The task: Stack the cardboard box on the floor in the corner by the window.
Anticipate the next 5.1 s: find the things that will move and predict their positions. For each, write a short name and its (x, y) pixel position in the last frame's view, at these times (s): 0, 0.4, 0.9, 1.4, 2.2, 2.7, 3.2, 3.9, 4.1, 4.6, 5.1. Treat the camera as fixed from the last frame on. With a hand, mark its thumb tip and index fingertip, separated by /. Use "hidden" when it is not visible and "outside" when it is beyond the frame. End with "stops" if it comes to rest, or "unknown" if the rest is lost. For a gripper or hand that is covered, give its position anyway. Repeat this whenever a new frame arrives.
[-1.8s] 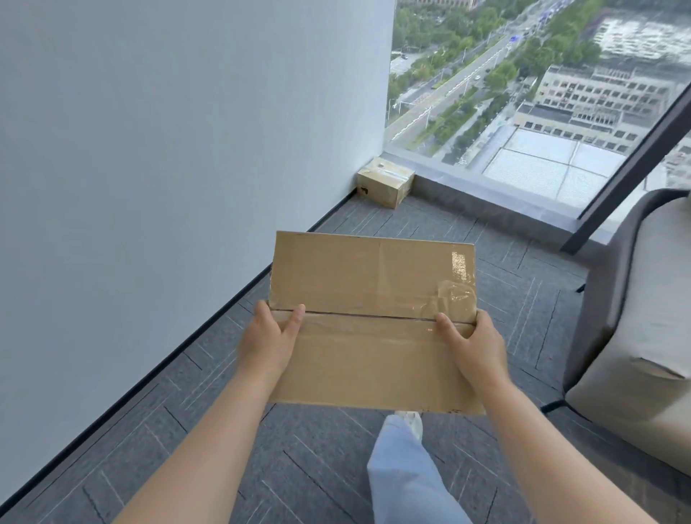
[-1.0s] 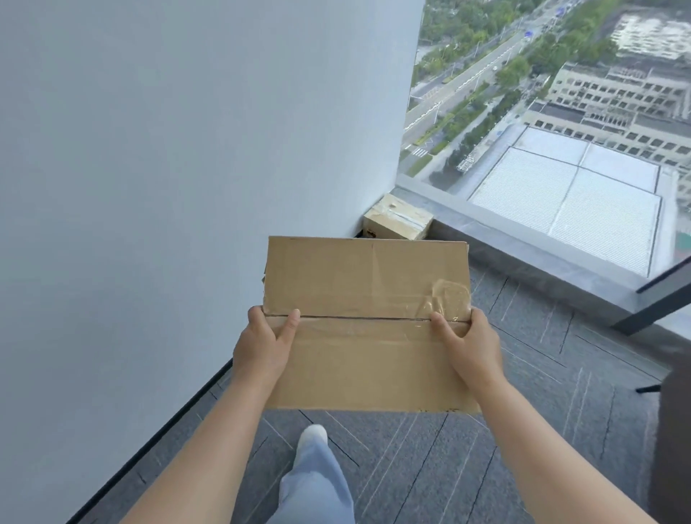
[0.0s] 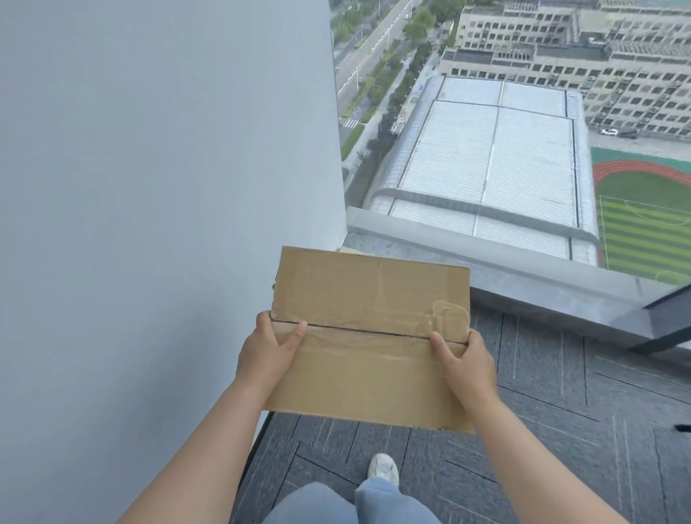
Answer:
cardboard box with clear tape: (370, 336) (372, 254) (371, 229) (366, 257) (368, 266) (366, 261) (365, 259) (365, 258) (365, 259) (364, 257) (371, 237)
left hand: (301, 319)/(275, 315) (322, 233)/(306, 237) (335, 211)/(324, 212) (336, 243)/(327, 240) (339, 256)/(327, 252) (331, 269)/(325, 268) (330, 265)/(323, 263) (330, 263)/(320, 258) (330, 264)/(319, 259) (329, 267)/(317, 262) (375, 230)/(372, 225)
right hand: (434, 331)/(452, 331) (419, 250)/(438, 258) (404, 229)/(420, 237) (392, 259)/(404, 267) (392, 273)/(406, 275) (390, 282)/(402, 280) (387, 278)/(400, 276) (388, 280)/(403, 277) (388, 280)/(403, 277) (386, 281)/(403, 277) (423, 254)/(434, 248)

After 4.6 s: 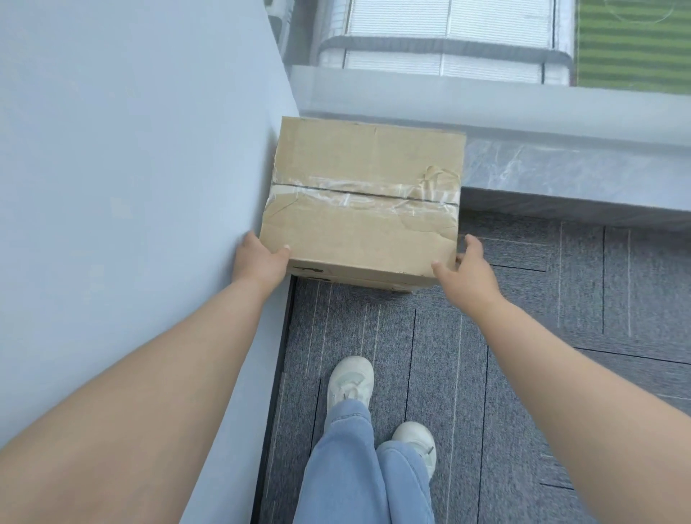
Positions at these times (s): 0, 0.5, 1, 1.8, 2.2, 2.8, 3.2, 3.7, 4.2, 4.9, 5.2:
cardboard box with clear tape: (365, 200) (405, 165) (405, 165) hidden hidden hidden hidden hidden hidden hidden hidden
left hand: (286, 244)/(254, 234) (519, 175)/(457, 131) unknown
right hand: (435, 258)/(469, 232) outside unknown

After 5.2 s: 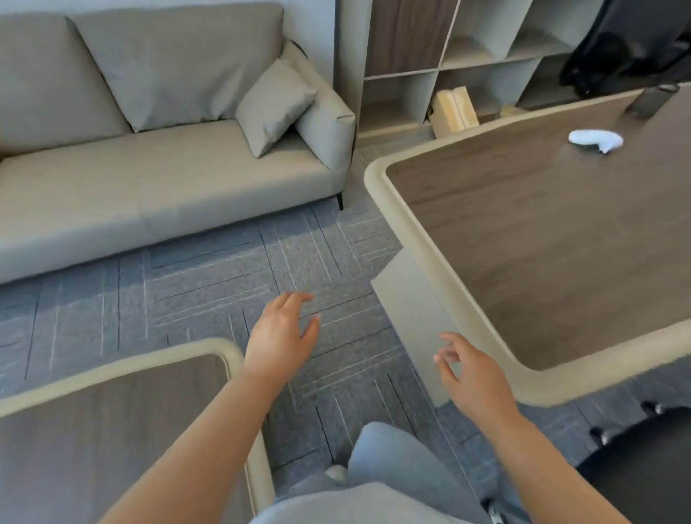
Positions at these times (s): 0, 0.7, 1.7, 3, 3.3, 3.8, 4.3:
left hand: (315, 310)/(309, 291) (232, 164)/(223, 158) (337, 45)/(339, 43) (467, 8)/(468, 9) (471, 4)/(470, 5) (486, 26)/(486, 29) (465, 83)/(464, 83)
right hand: (436, 356)/(438, 336) (315, 129)/(313, 123) (387, 78)/(393, 80) (496, 33)/(500, 38) (509, 11)/(512, 13) (508, 38)/(510, 42) (479, 98)/(480, 103)

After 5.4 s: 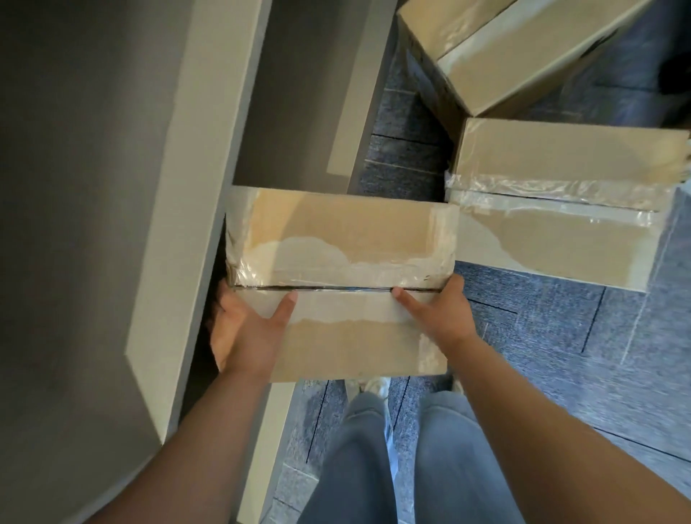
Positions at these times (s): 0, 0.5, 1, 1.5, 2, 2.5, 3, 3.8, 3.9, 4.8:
cardboard box with torn white patches: (342, 286) (580, 314) hidden hidden hidden hidden hidden hidden hidden hidden
left hand: (292, 292)/(222, 277) (464, 299)/(338, 251) unknown
right hand: (395, 287)/(438, 278) outside unknown

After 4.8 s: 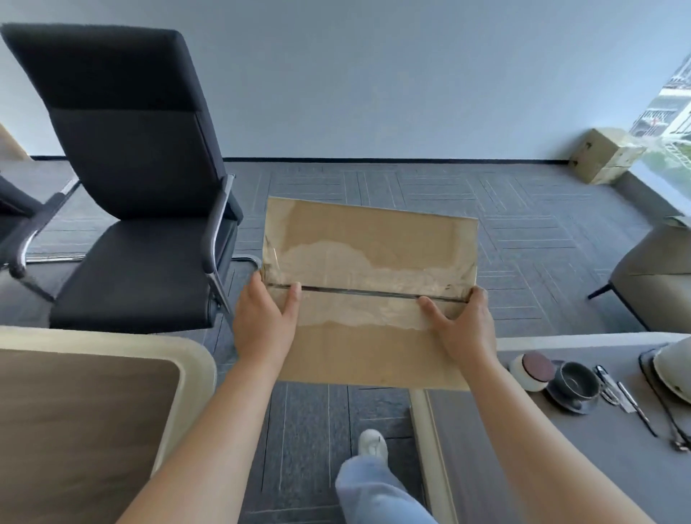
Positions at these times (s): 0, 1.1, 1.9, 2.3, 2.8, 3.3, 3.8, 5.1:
cardboard box with torn white patches: (369, 294) (358, 112) (445, 79) (469, 73) (506, 58) (557, 55) (586, 57) (658, 70)
left hand: (294, 280)/(257, 268) (323, 100)/(303, 99) (420, 67)/(407, 65) (448, 62)/(436, 61) (489, 46)/(481, 45) (540, 44)/(532, 44) (570, 48)/(562, 48) (648, 60)/(643, 61)
right hand: (422, 295)/(462, 289) (384, 111)/(408, 114) (466, 80)/(486, 86) (487, 75)/(505, 82) (521, 61)/(537, 68) (572, 57)/(587, 65) (601, 58)/(616, 65) (669, 72)/(680, 81)

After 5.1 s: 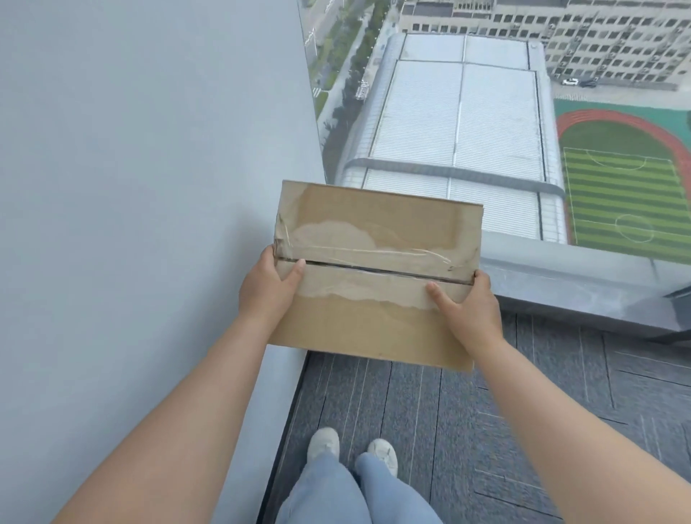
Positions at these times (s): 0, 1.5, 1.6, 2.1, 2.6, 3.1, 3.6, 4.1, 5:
cardboard box with torn white patches: (375, 273) (363, 266) (362, 267) (358, 265) (361, 255) (363, 255) (363, 257) (362, 251) hidden
left hand: (302, 256)/(283, 248) (325, 257)/(312, 252) (323, 261)/(309, 253) (317, 287)/(298, 283) (319, 274)/(302, 267) (321, 275)/(303, 267) (321, 277)/(303, 269) (333, 277)/(329, 264) outside
right hand: (429, 280)/(467, 270) (396, 271)/(419, 270) (396, 276)/(420, 273) (393, 296)/(414, 291) (397, 286)/(416, 280) (398, 284)/(417, 279) (398, 288)/(418, 283) (413, 293)/(424, 284) outside

